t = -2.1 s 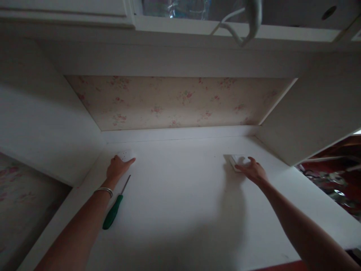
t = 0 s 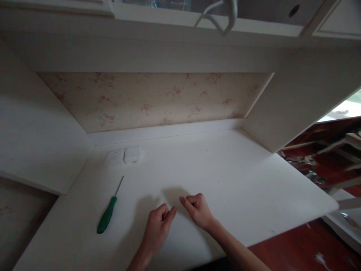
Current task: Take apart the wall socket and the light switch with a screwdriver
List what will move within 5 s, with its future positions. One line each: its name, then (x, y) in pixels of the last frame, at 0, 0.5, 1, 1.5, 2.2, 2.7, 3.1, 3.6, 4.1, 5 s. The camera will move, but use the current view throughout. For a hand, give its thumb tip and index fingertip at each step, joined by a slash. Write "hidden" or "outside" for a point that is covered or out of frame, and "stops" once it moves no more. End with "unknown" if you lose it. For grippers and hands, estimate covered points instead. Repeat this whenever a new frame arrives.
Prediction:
green-handled screwdriver: (110, 206) (110, 206) (110, 206) (109, 206) (96, 205) (105, 206) (106, 208) (103, 215) stops
white light switch: (132, 154) (132, 154) (132, 154) (131, 157) (133, 159) (194, 182) (203, 183) (218, 184) stops
socket module with dark rim: (115, 156) (115, 156) (115, 156) (115, 156) (119, 162) (179, 186) (180, 186) (180, 187) (182, 191) (181, 191)
white socket cover frame: (115, 156) (115, 156) (115, 156) (115, 156) (119, 162) (179, 186) (180, 186) (180, 188) (182, 191) (173, 212)
white socket back box: (115, 159) (115, 159) (115, 159) (115, 159) (120, 165) (179, 189) (180, 189) (180, 191) (182, 194) (181, 194)
left hand: (175, 207)/(165, 221) (180, 203)/(173, 216) (152, 201)/(148, 212) (111, 212)/(108, 205) (98, 210)/(95, 209) (106, 209)/(101, 207) (110, 211)/(105, 208) (133, 213)/(126, 204) (179, 208)/(173, 181) (159, 202)/(166, 201)
right hand: (181, 198)/(194, 210) (180, 207)/(188, 218) (178, 210)/(183, 219) (130, 170)/(132, 152) (124, 172)/(122, 157) (185, 200)/(178, 181) (205, 197)/(198, 175) (189, 203)/(175, 178) (190, 208)/(177, 179) (181, 224)/(175, 196)

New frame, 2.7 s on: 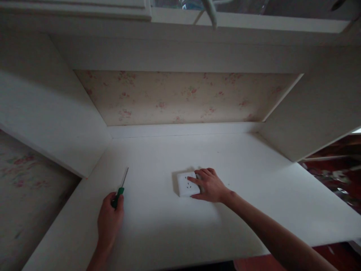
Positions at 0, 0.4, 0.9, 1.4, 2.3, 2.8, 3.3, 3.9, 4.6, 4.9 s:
green-handled screwdriver: (120, 192) (121, 194) (120, 199) (120, 199) (120, 199) (120, 199) (120, 199) (130, 198) (212, 199) (208, 188)
white light switch: (205, 181) (215, 182) (231, 184) stops
white socket cover frame: (188, 183) (189, 183) (189, 185) (191, 188) (183, 205) (128, 154) (127, 150) stops
left hand: (121, 195)/(116, 193) (124, 197)/(119, 194) (145, 201)/(139, 193) (187, 205)/(182, 177) (170, 195)/(177, 194) (128, 154)/(124, 159) unknown
right hand: (194, 198)/(188, 178) (214, 197)/(208, 175) (198, 201)/(185, 175) (199, 205)/(187, 176) (191, 218)/(185, 191) (200, 222)/(194, 221) (198, 220)/(193, 223) (181, 243)/(177, 239) (211, 202)/(219, 194) (210, 179)/(215, 173)

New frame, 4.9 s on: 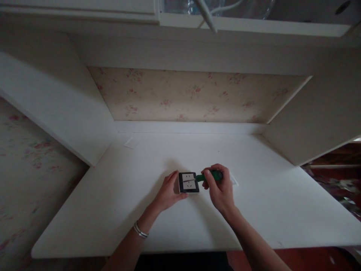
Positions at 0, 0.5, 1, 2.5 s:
green-handled screwdriver: (203, 178) (192, 173) (190, 173) (180, 168)
right hand: (207, 173)/(212, 167) (194, 169)/(197, 165) (192, 170)/(195, 167) (179, 167)/(184, 163)

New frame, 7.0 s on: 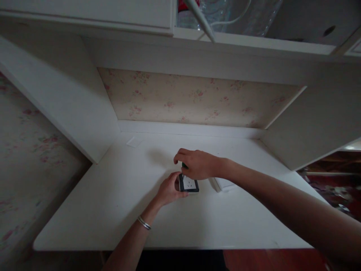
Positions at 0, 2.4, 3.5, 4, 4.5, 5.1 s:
green-handled screwdriver: (184, 168) (191, 163) (205, 170) (203, 168) (205, 165) (203, 165)
right hand: (181, 168)/(176, 164) (191, 165)/(187, 160) (201, 162)/(205, 166) (202, 161)/(197, 158) (202, 165)/(199, 161) (200, 168)/(198, 163)

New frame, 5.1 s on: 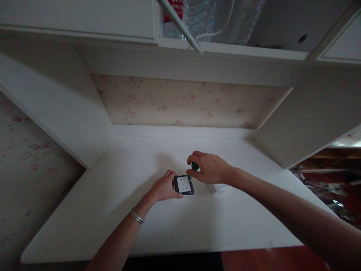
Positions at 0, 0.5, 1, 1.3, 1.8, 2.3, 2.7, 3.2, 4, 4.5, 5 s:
green-handled screwdriver: (194, 167) (195, 171) (196, 169) (208, 163) (205, 192) (201, 188) stops
socket module with dark rim: (183, 184) (183, 184) (184, 182) (182, 177) (180, 174) (178, 177) (180, 180) (181, 182) (180, 184) (176, 185) (175, 185)
white socket back box: (183, 187) (184, 186) (184, 186) (181, 179) stops
left hand: (182, 198)/(178, 180) (180, 196)/(178, 179) (182, 194)/(181, 175) (180, 185)/(176, 167) (175, 182)/(174, 169) (173, 184)/(171, 172) (175, 188)/(175, 175) (175, 185)/(173, 175) (175, 186)/(175, 183) (176, 185)/(177, 184) (176, 184)/(180, 183)
right hand: (191, 170)/(189, 166) (193, 166)/(192, 166) (198, 166)/(194, 161) (214, 160)/(211, 157) (207, 201)/(207, 196) (200, 192)/(198, 188) (189, 181)/(185, 177) (190, 184)/(188, 178) (187, 186)/(186, 184) (181, 187)/(180, 186) (180, 188)/(177, 182)

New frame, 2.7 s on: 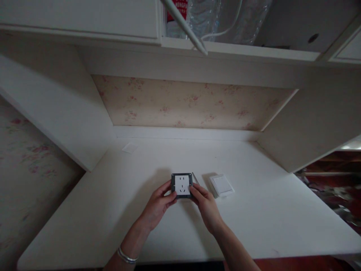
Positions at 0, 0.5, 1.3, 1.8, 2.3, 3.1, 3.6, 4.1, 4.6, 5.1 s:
socket module with dark rim: (182, 185) (183, 187) (182, 189) (178, 190) (177, 190) (164, 173) (148, 154) (138, 144) stops
white socket back box: (185, 189) (185, 189) (185, 189) (185, 189) (185, 189) (185, 189) (185, 189) (185, 189) (185, 189) (187, 182)
small metal screws: hidden hidden hidden (179, 189) (179, 188) (149, 172) (131, 154) (127, 146) (128, 158) (129, 157)
left hand: (177, 193)/(177, 179) (177, 190)/(174, 179) (177, 191)/(177, 188) (178, 190)/(179, 189) (178, 189)/(183, 188) (149, 171)/(150, 171) (131, 154)/(133, 154) (127, 148)/(129, 145) (128, 155)/(128, 156) (177, 192)/(181, 185)
right hand: (192, 187)/(187, 182) (193, 189)/(190, 182) (190, 192)/(188, 189) (183, 193)/(182, 191) (182, 193)/(179, 186) (171, 174)/(169, 170) (152, 156)/(152, 152) (135, 152)/(139, 144) (179, 160)/(175, 160) (209, 208)/(205, 196)

